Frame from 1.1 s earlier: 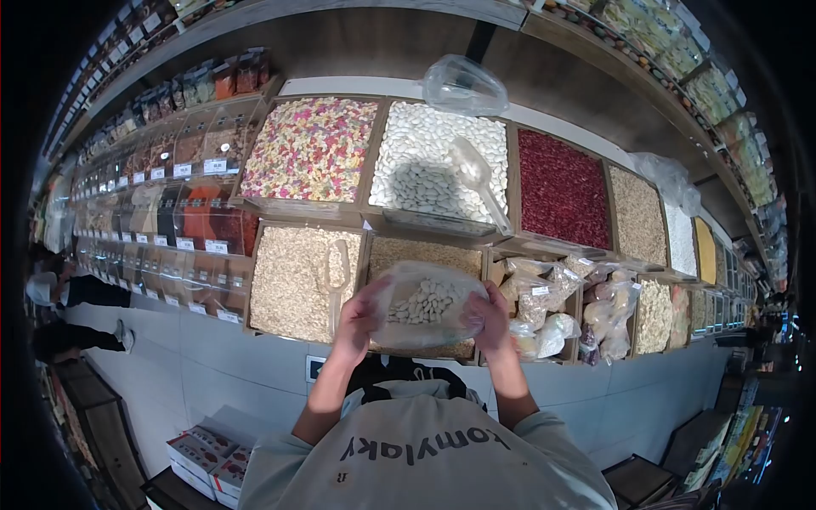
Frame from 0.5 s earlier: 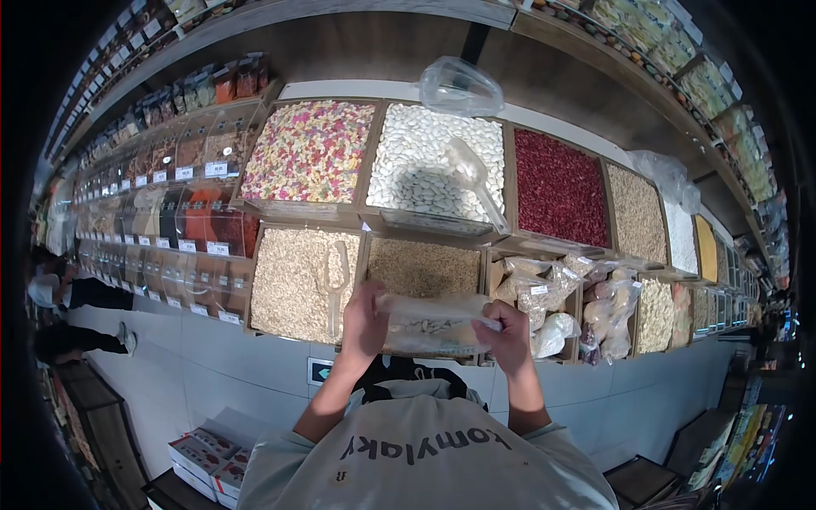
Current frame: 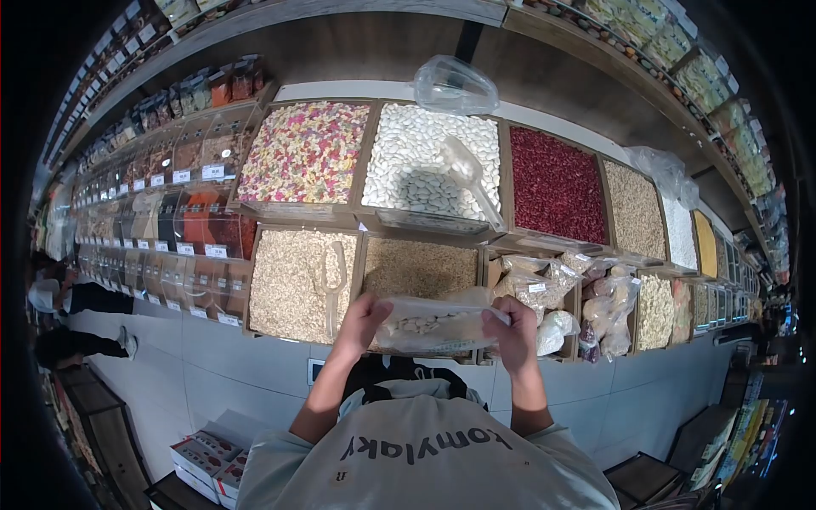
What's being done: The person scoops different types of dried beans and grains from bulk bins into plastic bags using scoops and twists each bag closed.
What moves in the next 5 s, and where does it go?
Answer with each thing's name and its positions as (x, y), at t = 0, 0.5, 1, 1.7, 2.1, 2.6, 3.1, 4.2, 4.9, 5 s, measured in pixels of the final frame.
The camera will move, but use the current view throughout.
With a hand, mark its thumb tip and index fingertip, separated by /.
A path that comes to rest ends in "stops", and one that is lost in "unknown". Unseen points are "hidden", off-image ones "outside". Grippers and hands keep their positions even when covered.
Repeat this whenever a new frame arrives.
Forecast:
clear plastic bag of white beans: (433, 325) (426, 326) (427, 322) (428, 322) (425, 317) (434, 317) (418, 321) (410, 343) (505, 330) (497, 338)
left hand: (389, 307)/(381, 313) (360, 301)/(355, 298) (349, 299)/(345, 313) (351, 324)/(355, 308) (344, 302)/(348, 295) (348, 314)/(367, 304) (436, 326)/(457, 300) (493, 365)/(495, 369) (462, 383)/(453, 298) (466, 386)/(457, 302)
right hand: (484, 313)/(496, 326) (495, 328)/(517, 335) (499, 321)/(518, 332) (501, 311)/(500, 301) (508, 313)/(512, 312) (510, 307)/(512, 298) (467, 337)/(463, 331) (424, 341)/(412, 325) (496, 315)/(456, 325) (468, 333)/(444, 335)

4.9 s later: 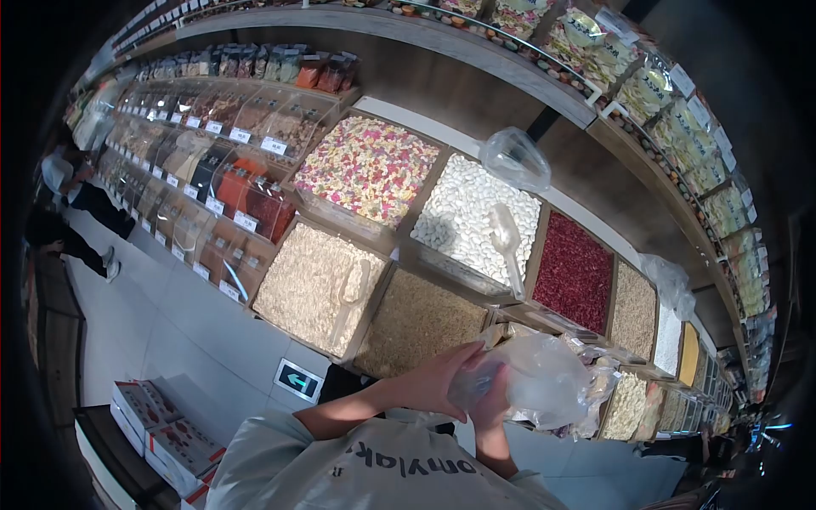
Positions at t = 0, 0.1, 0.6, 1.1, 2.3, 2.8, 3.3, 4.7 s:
clear plastic bag of white beans: (516, 380) (510, 384) (453, 392) (422, 332) (440, 324) (446, 329) (411, 323) (444, 332)
left hand: (464, 418)/(479, 343) (470, 420)/(481, 347) (465, 402)/(477, 377) (431, 324)/(442, 332) (461, 331)/(462, 335) (449, 355)/(453, 342) (425, 297)/(444, 314) (454, 347)/(467, 345)
right hand: (513, 365)/(477, 365) (492, 373)/(466, 371) (453, 375)/(451, 352) (451, 395)/(487, 347) (456, 360)/(453, 338) (482, 364)/(460, 348) (449, 366)/(478, 338) (478, 363)/(467, 346)

